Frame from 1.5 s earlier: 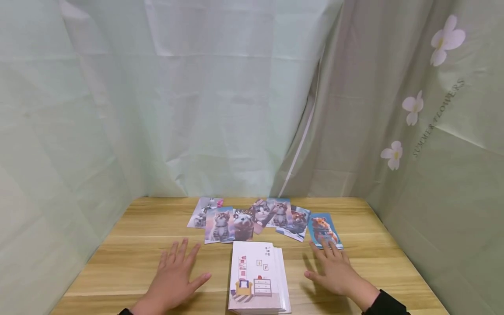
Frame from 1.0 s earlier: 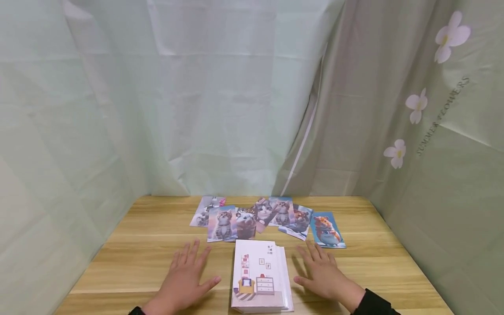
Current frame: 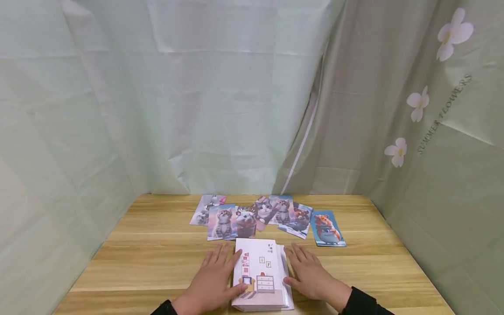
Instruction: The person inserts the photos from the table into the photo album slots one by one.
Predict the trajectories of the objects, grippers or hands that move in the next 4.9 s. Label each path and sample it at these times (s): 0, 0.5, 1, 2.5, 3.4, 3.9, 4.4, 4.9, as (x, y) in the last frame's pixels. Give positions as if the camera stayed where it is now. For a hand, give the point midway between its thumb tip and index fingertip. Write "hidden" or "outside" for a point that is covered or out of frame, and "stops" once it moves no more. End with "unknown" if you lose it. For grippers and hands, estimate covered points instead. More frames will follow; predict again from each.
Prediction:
white illustrated photo album: (262, 275) (263, 274) (263, 275) (263, 273) (262, 273) (259, 275) (250, 274) (242, 273)
left hand: (235, 268) (246, 278) (252, 287) (251, 283) (248, 264) (226, 261) (203, 265) (185, 271)
right hand: (275, 265) (273, 269) (271, 271) (270, 273) (269, 275) unknown

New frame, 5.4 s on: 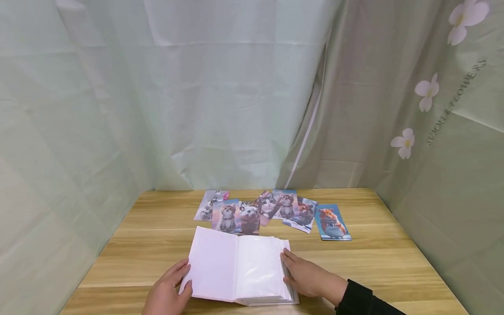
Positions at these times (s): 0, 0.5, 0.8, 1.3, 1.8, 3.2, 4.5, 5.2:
left hand: (181, 275) (185, 288) (188, 291) (190, 293) (192, 295) (232, 282) (248, 290) (247, 291)

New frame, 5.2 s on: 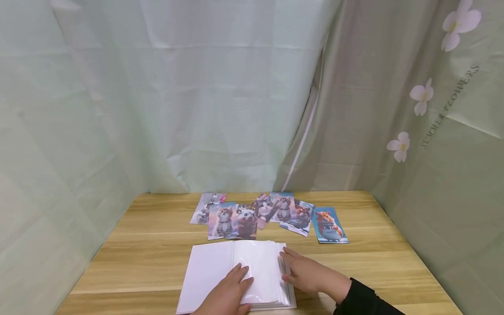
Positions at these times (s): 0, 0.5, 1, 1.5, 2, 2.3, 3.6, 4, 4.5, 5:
blue photo of an orange hamster: (329, 225) (329, 225) (329, 225) (329, 225) (329, 225) (329, 226) (328, 227) (334, 223) (327, 211) (309, 208)
right hand: (272, 267) (291, 235) (303, 223) (313, 214) (315, 212) (316, 212) (327, 212) (333, 205) (328, 192) (309, 188)

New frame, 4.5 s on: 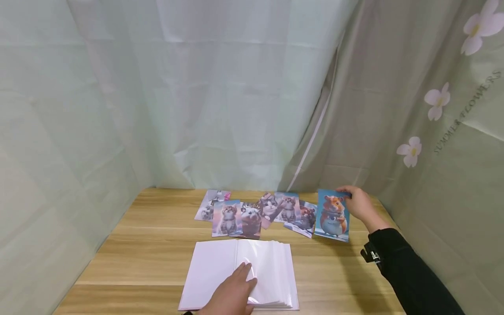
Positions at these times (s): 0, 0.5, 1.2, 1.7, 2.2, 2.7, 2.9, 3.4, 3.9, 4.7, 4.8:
blue photo of an orange hamster: (333, 214) (315, 211) (294, 206) (279, 207) (272, 208) (267, 210) (265, 210) (262, 211) stops
right hand: (334, 195) (316, 190) (296, 185) (285, 188) (281, 193) (276, 197) (275, 198) stops

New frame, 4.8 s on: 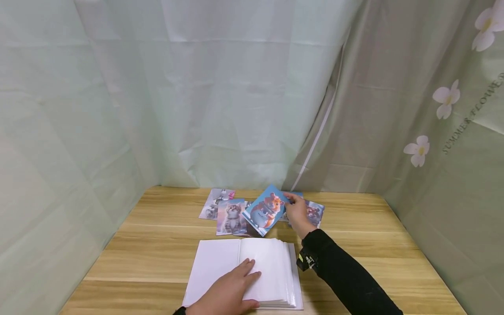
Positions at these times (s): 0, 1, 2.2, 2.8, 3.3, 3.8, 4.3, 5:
blue photo of an orange hamster: (265, 211) (263, 211) (264, 218) (263, 219) (261, 218) (261, 217) (260, 220) (259, 231)
right hand: (277, 199) (273, 201) (271, 204) (265, 201) (262, 199) (261, 198) (258, 201) (256, 211)

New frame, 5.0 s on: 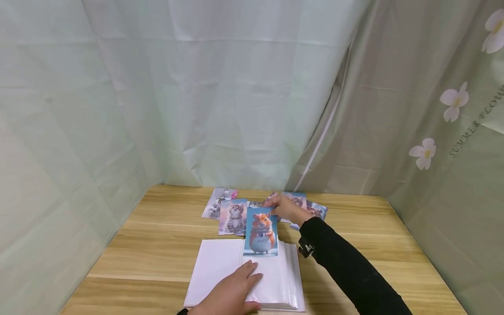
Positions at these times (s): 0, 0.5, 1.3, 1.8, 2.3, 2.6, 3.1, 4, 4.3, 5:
blue photo of an orange hamster: (261, 231) (261, 240) (261, 251) (261, 253) (261, 254) (261, 254) (261, 256) (260, 266) stops
right hand: (259, 212) (258, 220) (258, 229) (257, 230) (253, 228) (250, 229) (251, 232) (249, 238) stops

